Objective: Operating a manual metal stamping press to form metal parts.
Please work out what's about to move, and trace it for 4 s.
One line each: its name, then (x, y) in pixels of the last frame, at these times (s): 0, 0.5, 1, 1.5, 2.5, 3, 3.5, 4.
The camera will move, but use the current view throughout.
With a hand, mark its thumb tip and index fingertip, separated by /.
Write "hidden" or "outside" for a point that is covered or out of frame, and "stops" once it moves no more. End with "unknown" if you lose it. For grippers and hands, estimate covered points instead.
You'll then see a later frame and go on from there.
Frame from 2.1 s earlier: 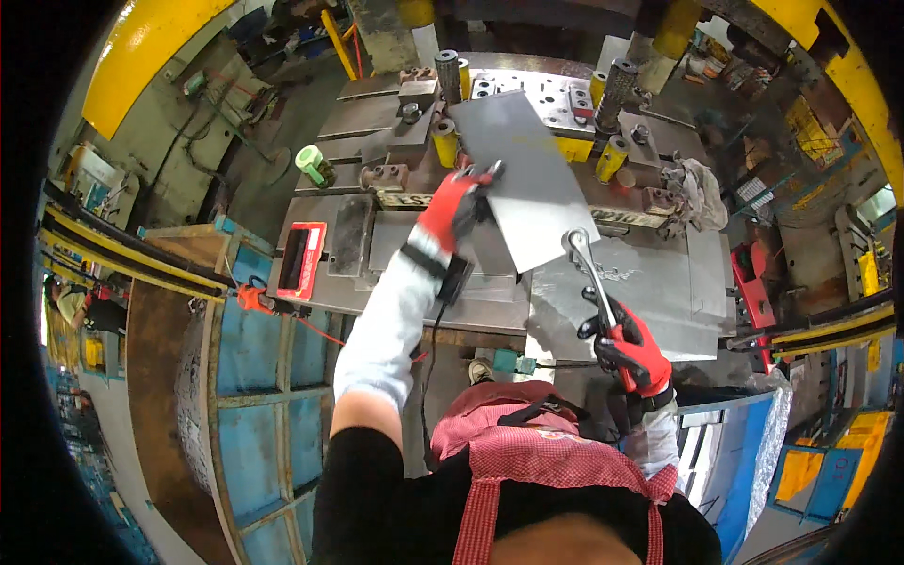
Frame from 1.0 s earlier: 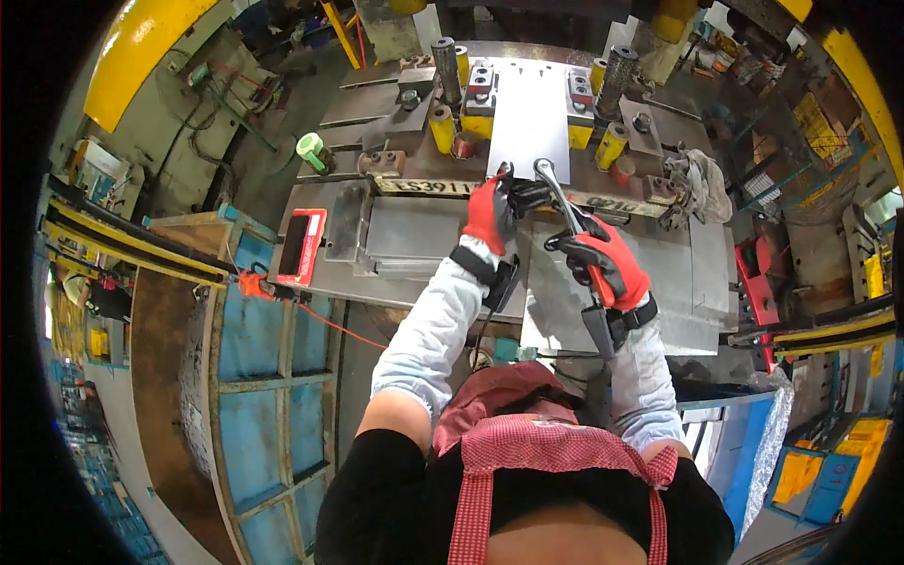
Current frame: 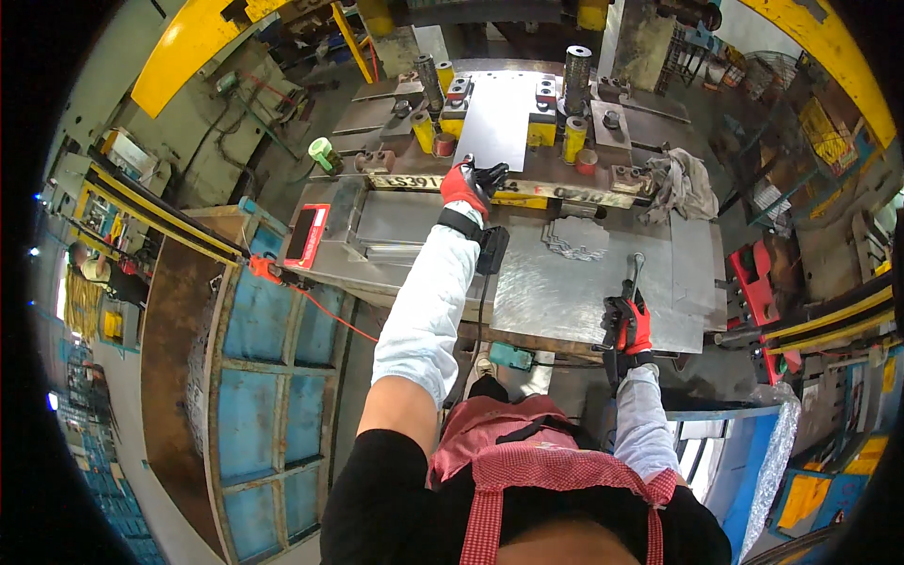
metal tongs with red handles: (631, 292) (633, 291) (632, 291) (633, 291) (615, 296) (608, 299) (626, 311) (538, 212)
right hand: (622, 301)/(626, 285) (622, 300)/(626, 284) (623, 300)/(625, 289) (622, 301)/(624, 289) (616, 330)/(608, 319) (602, 320)/(634, 301) (624, 326)/(615, 313) (530, 261)/(541, 241)

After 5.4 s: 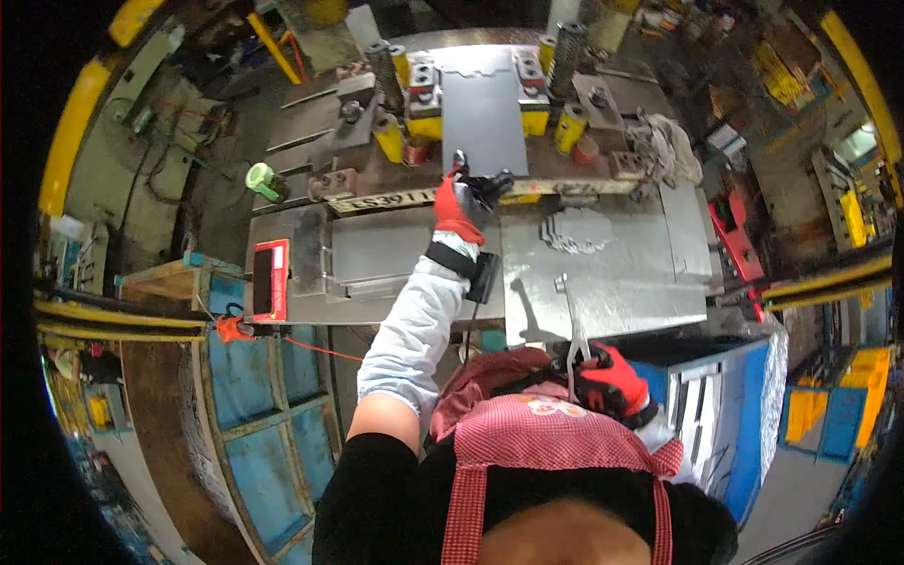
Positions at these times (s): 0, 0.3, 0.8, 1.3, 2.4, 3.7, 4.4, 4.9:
metal tongs with red handles: (578, 332) (583, 331) (531, 93) (613, 264) (650, 266) (647, 262) stops
rectangular steel sheet: (482, 116) (481, 114) (487, 113) (480, 115) (485, 93) stops
small stamped metal part: hidden (477, 61) (477, 61) (581, 218) hidden hidden hidden hidden
left hand: (458, 153)/(484, 156) (456, 152)/(485, 158) (462, 150)/(496, 165) (457, 156)/(479, 162) (448, 303)/(434, 288) (442, 312)/(430, 293) stops
right hand: (586, 375)/(575, 359) (589, 350)/(585, 340) (534, 111)/(525, 101) (617, 293)/(615, 286) (644, 280)/(638, 266) (636, 276)/(631, 264) (636, 277)/(632, 265) (629, 288)/(641, 261)

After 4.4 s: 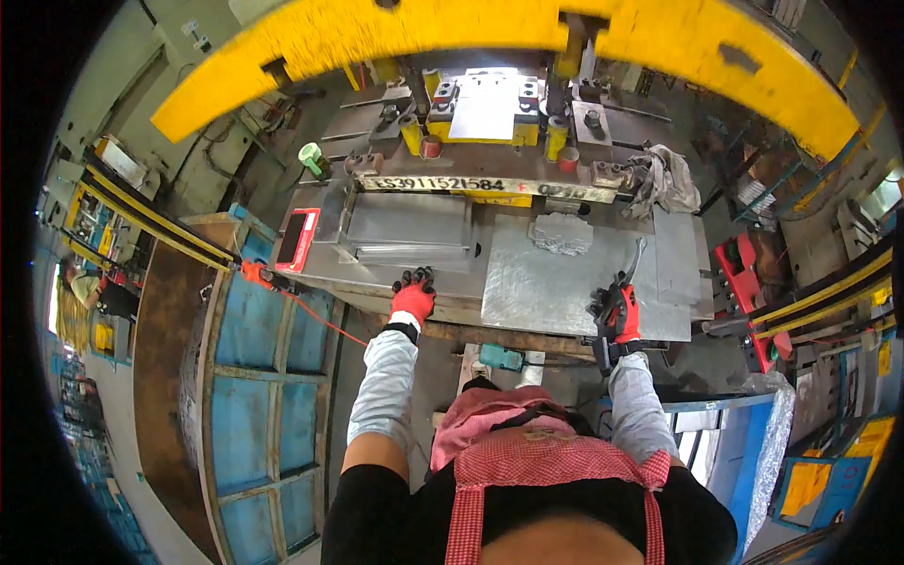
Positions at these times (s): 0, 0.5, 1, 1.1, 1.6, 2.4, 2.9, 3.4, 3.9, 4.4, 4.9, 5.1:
metal tongs with red handles: (630, 275) (622, 274) (512, 106) (515, 103) (590, 266) (520, 254) (516, 128) (586, 211) (623, 283) stops
rectangular steel sheet: (484, 106) (484, 106) (484, 106) (484, 106) (481, 103) (462, 232) (473, 112) (474, 120) (480, 117) stops
small stamped metal part: hidden hidden (483, 80) (482, 77) (557, 216) hidden hidden hidden hidden hidden hidden hidden
left hand: (430, 295)/(427, 277) (432, 296)/(428, 278) (486, 181)/(491, 181) (480, 160)/(489, 160) (480, 134)/(491, 134) (430, 168)/(444, 162) (451, 162)/(478, 159) (453, 157)/(482, 158) (448, 153)/(473, 156) stops
right hand: (616, 286)/(616, 277) (604, 292)/(622, 271) (516, 122)/(513, 120) (512, 118)/(509, 118) (591, 294)/(592, 279) (544, 297)/(537, 248) (523, 144)/(519, 134) (579, 234)/(588, 211) (626, 294)/(606, 296) (616, 294)/(615, 285) stops

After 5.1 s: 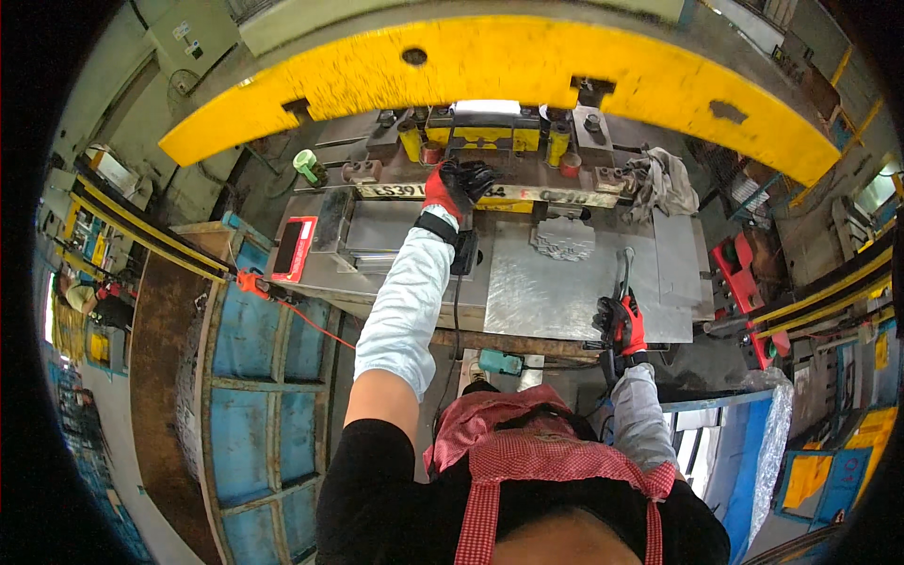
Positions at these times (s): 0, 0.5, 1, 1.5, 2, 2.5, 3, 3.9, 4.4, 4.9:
metal tongs with red handles: (624, 290) (621, 287) (613, 251) (508, 112) (618, 289) (586, 269) (487, 233) (487, 263) (552, 247) (528, 200)
rectangular steel sheet: (482, 129) (480, 125) (478, 124) (472, 125) (413, 258) (159, 353) hidden hidden hidden hidden
rectangular steel sheet: hidden hidden hidden hidden hidden hidden (406, 228) (402, 248) (487, 151) (479, 126)
small stamped metal part: hidden hidden hidden (475, 87) (570, 242) hidden hidden hidden hidden hidden
left hand: (447, 158)/(476, 159) (444, 156)/(470, 159) (446, 161)/(473, 166) (449, 179)/(472, 177) (370, 334)/(368, 324) (193, 365)/(206, 355) (409, 318)/(422, 308) (410, 267)/(417, 262) (458, 162)/(471, 157) (451, 166)/(466, 157)
right hand: (618, 299)/(616, 290) (616, 299)/(618, 286) (601, 268)/(608, 246) (510, 123)/(505, 119) (606, 290)/(607, 279) (577, 277)/(578, 264) (496, 252)/(491, 242) (502, 285)/(504, 283) (558, 292)/(556, 251) (540, 227)/(538, 221)

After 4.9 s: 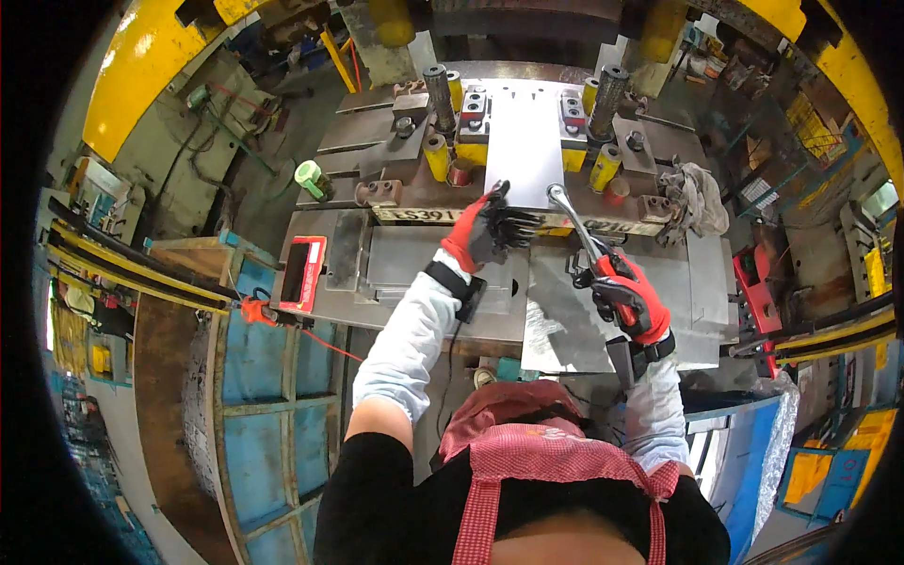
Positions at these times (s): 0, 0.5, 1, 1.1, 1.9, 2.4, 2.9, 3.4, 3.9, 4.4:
metal tongs with red handles: (589, 244) (645, 285) (659, 309) (659, 308) (660, 308) (659, 308) (662, 312) (560, 133) (641, 307) (668, 311)
small stamped metal part: hidden hidden hidden hidden hidden hidden hidden (529, 100) (610, 259) hidden
right hand: (604, 279)/(597, 267) (641, 306)/(641, 286) (647, 321)/(647, 316) (648, 322)/(648, 316) (649, 320)/(648, 313) (649, 320)/(649, 309) (650, 321)/(651, 315) (558, 152)/(559, 148) (641, 331)/(638, 320) (662, 333)/(666, 313)

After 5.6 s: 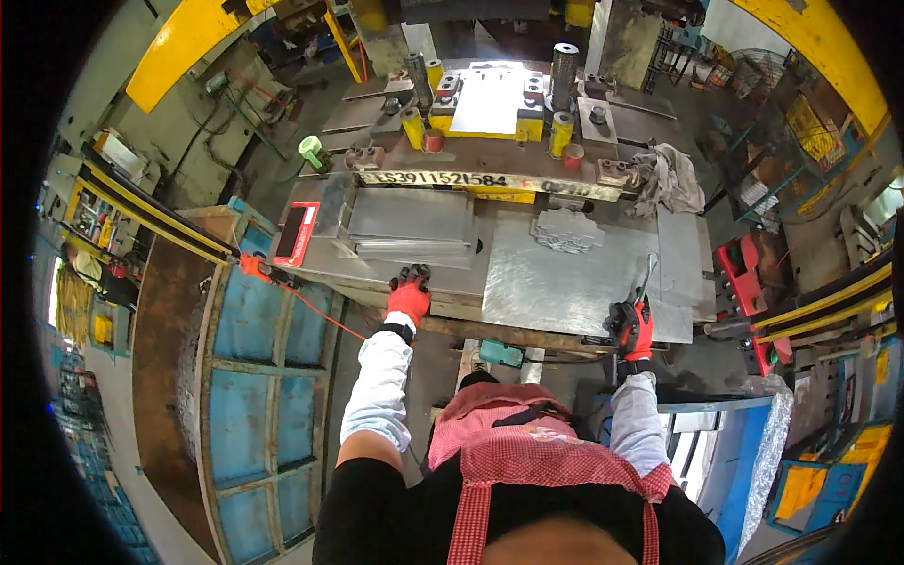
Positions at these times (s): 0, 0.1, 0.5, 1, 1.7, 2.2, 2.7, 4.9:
metal tongs with red handles: (643, 294) (641, 293) (642, 293) (641, 296) (550, 141) (583, 180) (613, 262) (531, 125)
rectangular steel sheet: (489, 99) (489, 99) (489, 99) (489, 99) (489, 99) (483, 100) (446, 110) (476, 111)
small stamped metal part: hidden hidden hidden hidden (481, 80) (549, 129) (562, 224) hidden
left hand: (430, 294)/(426, 275) (426, 293)/(424, 274) (428, 295)/(424, 275) (430, 294)/(424, 277) (441, 242)/(440, 238) (480, 133)/(499, 130) (413, 158)/(409, 148) (465, 161)/(494, 166)
right hand: (628, 304)/(631, 306) (627, 305)/(631, 304) (628, 304)/(631, 307) (626, 306)/(630, 304) (552, 169)/(548, 154) (578, 210)/(579, 187) (605, 285)/(608, 270) (535, 139)/(527, 138)

